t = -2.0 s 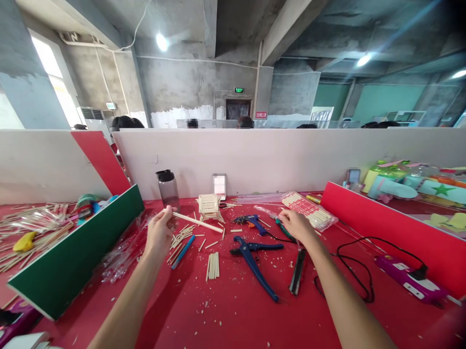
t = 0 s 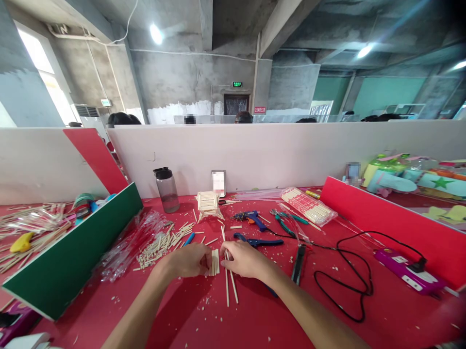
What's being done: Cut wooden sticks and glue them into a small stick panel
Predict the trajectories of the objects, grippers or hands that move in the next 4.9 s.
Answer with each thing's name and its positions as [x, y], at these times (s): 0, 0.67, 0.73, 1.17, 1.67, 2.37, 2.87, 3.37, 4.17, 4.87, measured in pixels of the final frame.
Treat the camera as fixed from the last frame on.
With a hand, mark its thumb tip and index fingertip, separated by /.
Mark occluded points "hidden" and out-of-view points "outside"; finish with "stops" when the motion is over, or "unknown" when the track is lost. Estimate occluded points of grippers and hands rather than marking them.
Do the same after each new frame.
long wooden stick: [226, 271] [223, 272] [223, 272] [221, 272] [228, 241] [226, 230] [230, 222] [237, 217] [234, 216] [234, 214]
short wooden stick: hidden [207, 266] [208, 265] [208, 265] [209, 260] [218, 239] [225, 241] [228, 234] [227, 235] [226, 230]
left hand: [204, 273]/[209, 273] [204, 263]/[209, 268] [201, 253]/[205, 257] [177, 230]/[179, 228] [211, 274]/[210, 254] [219, 253]/[221, 229] [223, 258]/[228, 227] [223, 248]/[229, 242] [225, 251]/[227, 248] [233, 241]/[227, 244]
right hand: [224, 262]/[222, 258] [225, 267]/[220, 269] [225, 270]/[220, 274] [224, 268]/[217, 280] [228, 229]/[226, 232] [222, 235]/[221, 234] [226, 227]/[225, 226] [232, 223]/[233, 221] [228, 229]/[227, 226] [226, 226]/[226, 223]

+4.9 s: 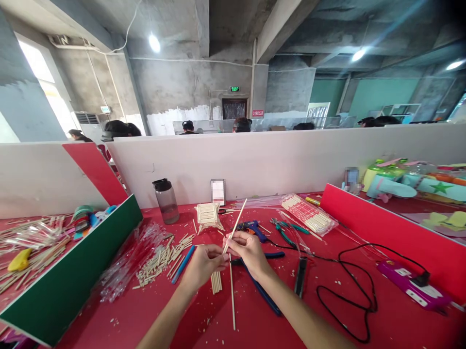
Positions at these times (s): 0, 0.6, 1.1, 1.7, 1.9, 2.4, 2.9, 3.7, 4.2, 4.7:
long wooden stick: [234, 227] [235, 226] [233, 179] [226, 194] [218, 205] [204, 215] [199, 214] [205, 225] stops
short wooden stick: [226, 244] [227, 244] [224, 243] [225, 246] [222, 245] [214, 244] [213, 242] [217, 249] stops
blue-handled cutter: [256, 275] [256, 275] [256, 275] [256, 275] [256, 275] [252, 267] [246, 253] [242, 257] stops
left hand: [234, 256]/[228, 258] [232, 255]/[228, 258] [230, 256]/[222, 267] [229, 257]/[221, 269] [228, 257]/[219, 266] [220, 252]/[215, 260] [219, 252]/[216, 258] [222, 262]/[218, 267] stops
right hand: [226, 241]/[226, 237] [229, 239]/[227, 237] [225, 238]/[224, 240] [225, 241]/[224, 244] [226, 240]/[224, 240] [251, 282]/[252, 250] [246, 254]/[244, 245] [239, 257]/[240, 265] stops

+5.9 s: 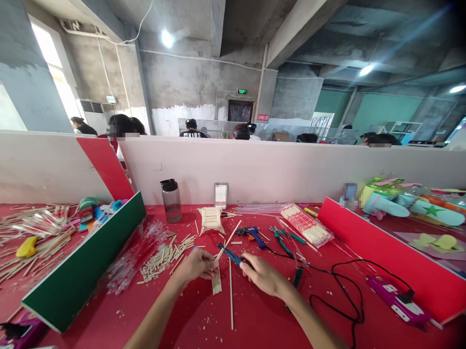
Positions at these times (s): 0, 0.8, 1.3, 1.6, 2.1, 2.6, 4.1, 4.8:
long wooden stick: [229, 240] [227, 241] [231, 234] [231, 234] [231, 234] [231, 234] [231, 234] [225, 258]
blue-handled cutter: [242, 264] [241, 265] [244, 261] [239, 269] [235, 269] [234, 269] [253, 258] [269, 265]
left hand: [224, 263]/[218, 271] [222, 264]/[214, 270] [207, 258]/[207, 254] [220, 265]/[228, 248] [218, 265]/[226, 255] [216, 267]/[225, 255] [203, 267]/[212, 261] [211, 262]/[209, 259]

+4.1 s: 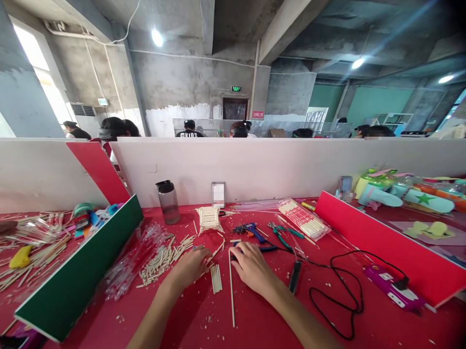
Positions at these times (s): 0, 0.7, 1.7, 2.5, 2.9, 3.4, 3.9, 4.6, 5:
long wooden stick: [217, 250] [219, 258] [232, 263] [237, 259] [244, 254] [246, 253] [245, 251] [248, 252] [242, 253]
blue-handled cutter: [250, 256] [269, 264] stops
left hand: [202, 267]/[212, 261] [210, 262]/[209, 259] [216, 248]/[217, 249] [201, 254]/[202, 256] [222, 251]/[218, 250] [223, 256]/[228, 250] [221, 258]/[225, 250] [224, 256]/[227, 249] [228, 256]/[225, 252]
right hand: [234, 262]/[230, 254] [218, 258]/[214, 253] [215, 265]/[214, 258] [224, 253]/[221, 247] [219, 249]/[220, 250] [225, 243]/[223, 247] [226, 244]/[225, 243] [226, 244]/[227, 245] [222, 248]/[224, 251]

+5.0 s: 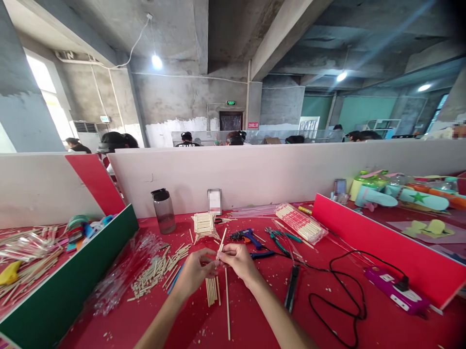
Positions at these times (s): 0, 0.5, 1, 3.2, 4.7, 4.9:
long wooden stick: [221, 244] [222, 247] [222, 246] hidden [213, 252] [213, 251]
blue-handled cutter: [256, 259] [256, 259] [256, 259] [246, 257] [231, 265] [231, 264]
left hand: [222, 262]/[220, 259] [223, 266]/[218, 270] [225, 261]/[222, 266] unknown
right hand: [216, 253]/[219, 257] [218, 250]/[219, 253] [218, 250]/[217, 254] [244, 263]/[243, 252] [233, 268]/[229, 269] [233, 264]/[227, 261]

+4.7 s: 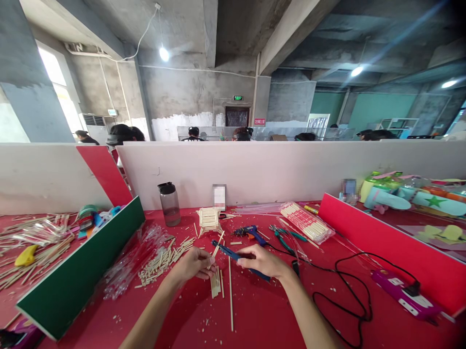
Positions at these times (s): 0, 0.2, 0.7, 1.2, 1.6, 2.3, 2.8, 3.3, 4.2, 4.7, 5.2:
long wooden stick: [218, 245] [218, 244] [217, 243] [225, 231] hidden hidden hidden hidden hidden hidden hidden
blue-handled cutter: [240, 259] [239, 258] [234, 254] [239, 251] [229, 258] [229, 262] [229, 259] [230, 260] [229, 257] stops
left hand: [220, 259]/[215, 269] [220, 259]/[214, 268] [218, 257]/[213, 267] [209, 260]/[208, 255] [217, 258]/[223, 247] [218, 264]/[224, 252] [216, 261]/[223, 249] [218, 262]/[224, 249] [218, 259]/[223, 247] stops
right hand: [237, 262]/[233, 263] [237, 258]/[231, 255] [232, 251]/[236, 264] [237, 246]/[239, 257] [230, 258]/[239, 264] [232, 260]/[242, 267] [231, 257]/[243, 263] stops

